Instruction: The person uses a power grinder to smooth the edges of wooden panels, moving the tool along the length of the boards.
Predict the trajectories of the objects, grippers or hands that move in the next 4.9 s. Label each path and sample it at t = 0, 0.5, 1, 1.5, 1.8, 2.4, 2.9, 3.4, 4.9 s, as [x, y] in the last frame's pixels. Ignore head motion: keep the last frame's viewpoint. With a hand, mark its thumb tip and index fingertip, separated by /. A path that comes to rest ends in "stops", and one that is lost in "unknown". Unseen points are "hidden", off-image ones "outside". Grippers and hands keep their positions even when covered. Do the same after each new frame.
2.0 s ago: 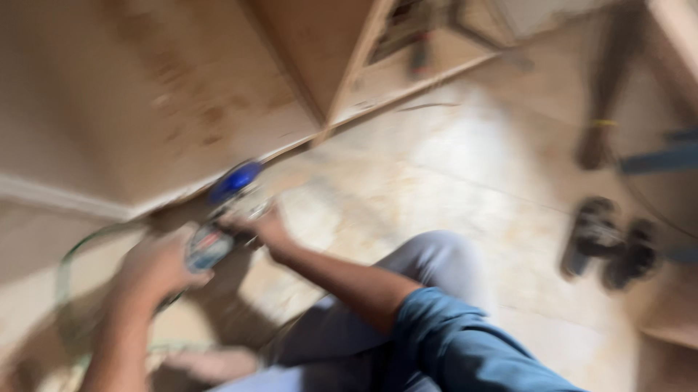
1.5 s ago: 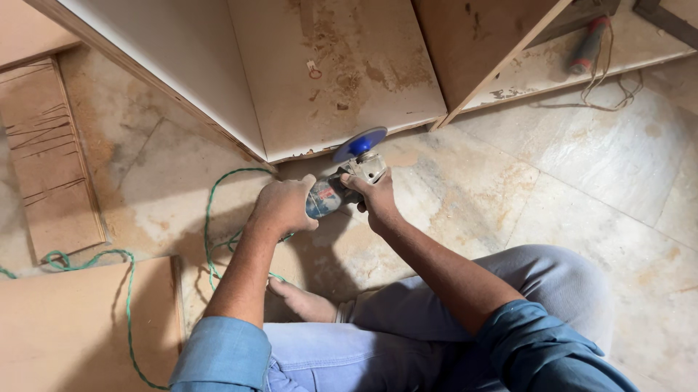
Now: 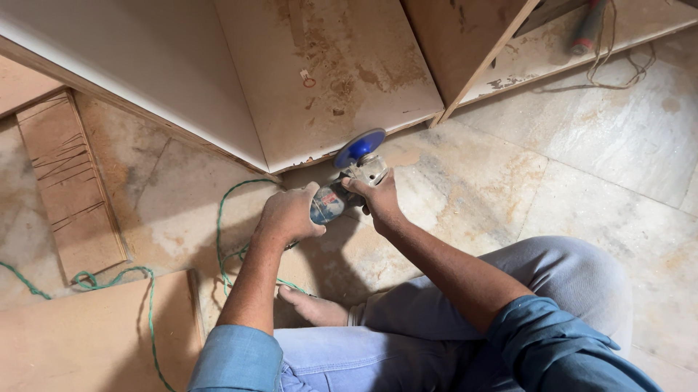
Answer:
angle grinder with blue disc: [346, 186] [348, 184] [350, 183] [350, 183] [348, 184] [336, 191] [335, 190] [338, 189] [380, 165]
left hand: [320, 233]/[311, 199] [322, 228]/[313, 196] [322, 227]/[315, 195] [324, 226]/[316, 194] [324, 228]/[316, 195] [313, 241]/[302, 205] [310, 240]/[299, 205] [312, 236]/[303, 203] [350, 205]/[345, 176]
right hand: [345, 181]/[364, 170] [348, 180]/[370, 167] [350, 178]/[370, 166] [351, 179]/[369, 168] [349, 180]/[361, 172] [337, 188]/[354, 178] [335, 187]/[350, 179] [340, 183]/[357, 173] [384, 161]/[393, 151]

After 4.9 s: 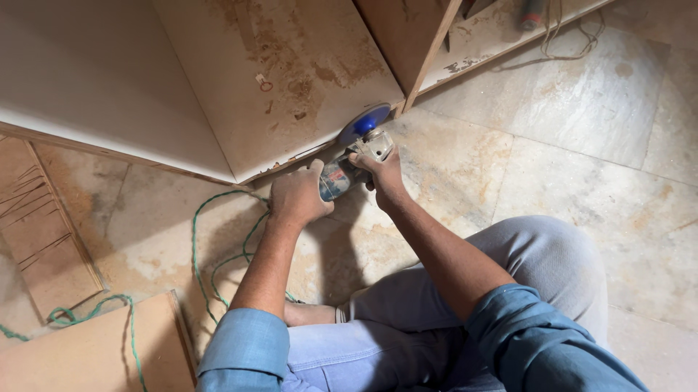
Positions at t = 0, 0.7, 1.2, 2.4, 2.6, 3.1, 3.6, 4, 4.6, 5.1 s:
angle grinder with blue disc: [350, 162] [338, 168] [341, 166] [349, 159] [352, 157] [365, 148] [356, 154] [323, 173] [339, 163] [344, 161]
left hand: [325, 206]/[316, 177] [314, 213]/[304, 185] [318, 211]/[307, 183] [326, 204]/[316, 174] [329, 203]/[319, 174] [339, 192]/[330, 162] [333, 201]/[323, 170] [304, 221]/[291, 189] [317, 210]/[307, 180] [321, 206]/[310, 176]
right hand: [353, 158]/[362, 146] [339, 165]/[355, 152] [341, 163]/[358, 150] [350, 156]/[363, 146] [353, 154]/[368, 144] [366, 144]/[380, 132] [357, 151]/[376, 139] [322, 170]/[337, 151] [340, 162]/[351, 151] [346, 158]/[358, 149]

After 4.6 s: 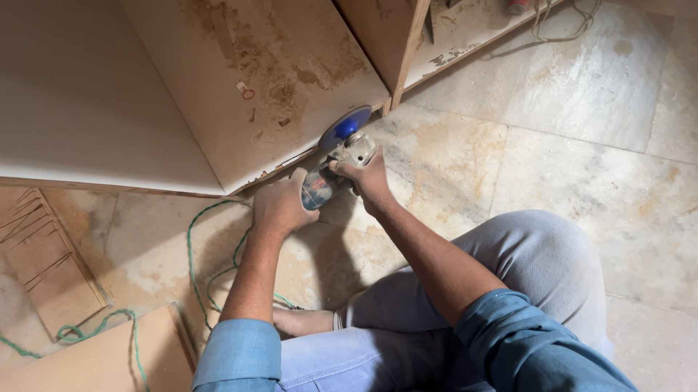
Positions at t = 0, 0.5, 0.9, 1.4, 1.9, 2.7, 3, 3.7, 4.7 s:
angle grinder with blue disc: [333, 166] [337, 163] [360, 150] [324, 174] [296, 198] [315, 182] [316, 182] [352, 157] [290, 207]
left hand: [314, 215]/[301, 185] [318, 211]/[305, 181] [336, 197]/[326, 163] [305, 223]/[292, 194] [282, 250]/[268, 219] [299, 229]/[285, 199] [298, 231]/[285, 200] [331, 205]/[319, 173] [273, 256]/[258, 227]
right hand: [333, 166]/[344, 152] [339, 161]/[351, 150] [362, 146]/[374, 134] [324, 171]/[337, 160] [296, 194]/[315, 176] [315, 178]/[329, 161] [316, 178]/[335, 161] [354, 153]/[369, 141] [289, 202]/[315, 182]

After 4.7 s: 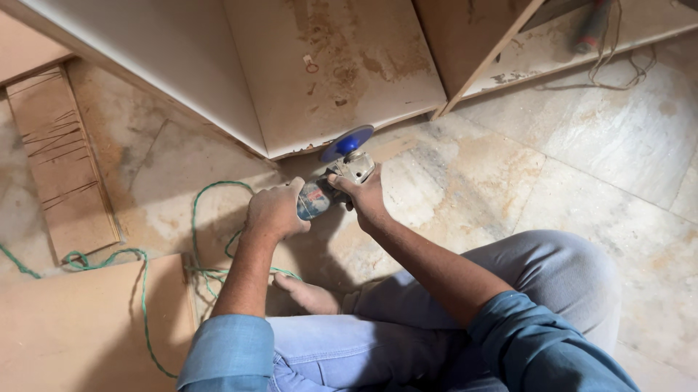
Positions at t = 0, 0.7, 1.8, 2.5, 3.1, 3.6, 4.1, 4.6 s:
left hand: [304, 227]/[296, 196] [297, 230]/[292, 195] [299, 232]/[295, 196] [300, 233]/[294, 197] [297, 235]/[292, 200] [294, 236]/[289, 200] [291, 239]/[287, 206] [300, 233]/[295, 198]
right hand: [333, 178]/[357, 166] [330, 181]/[346, 170] [334, 180]/[357, 169] [333, 182]/[351, 172] [329, 184]/[340, 178] [326, 184]/[339, 179] [325, 187]/[335, 181] [331, 182]/[347, 174]

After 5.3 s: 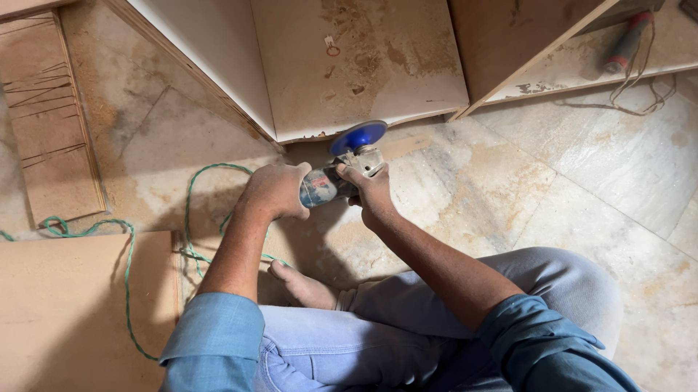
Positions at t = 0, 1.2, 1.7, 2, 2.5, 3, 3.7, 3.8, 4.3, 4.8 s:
angle grinder with blue disc: [338, 173] [343, 171] [344, 169] [342, 172] [353, 163] [350, 165] [351, 166] [349, 167] [343, 169] [342, 168]
left hand: [301, 217]/[301, 181] [307, 215]/[304, 179] [310, 215]/[306, 177] [308, 217]/[304, 181] [321, 205]/[315, 171] [314, 211]/[312, 176] [316, 210]/[312, 176] [315, 213]/[311, 176] [309, 211]/[306, 176] [307, 211]/[305, 175]
right hand: [341, 168]/[352, 164] [345, 165]/[361, 158] [347, 163]/[367, 154] [345, 167]/[359, 160] [356, 159]/[377, 151] [354, 161]/[370, 154] [354, 162]/[376, 152] [352, 163]/[373, 153] [347, 164]/[369, 156] [345, 164]/[369, 155]

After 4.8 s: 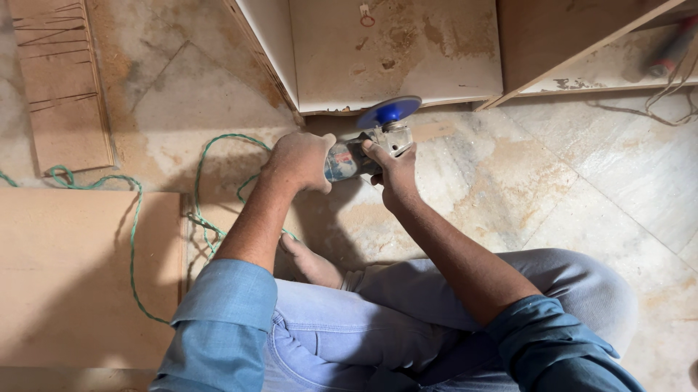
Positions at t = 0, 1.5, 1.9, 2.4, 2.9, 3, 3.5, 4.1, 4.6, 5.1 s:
left hand: [322, 190]/[323, 153] [310, 202]/[311, 164] [312, 203]/[313, 165] [311, 200]/[312, 162] [309, 201]/[312, 164] [312, 198]/[315, 160] [316, 198]/[316, 160] stops
right hand: [366, 145]/[390, 139] [353, 151]/[374, 145] [357, 151]/[374, 146] [355, 151]/[367, 144] [355, 151]/[370, 145] [357, 150]/[372, 144] [359, 148]/[377, 140] [358, 149]/[370, 145] [364, 146]/[380, 140] [362, 146]/[377, 139]

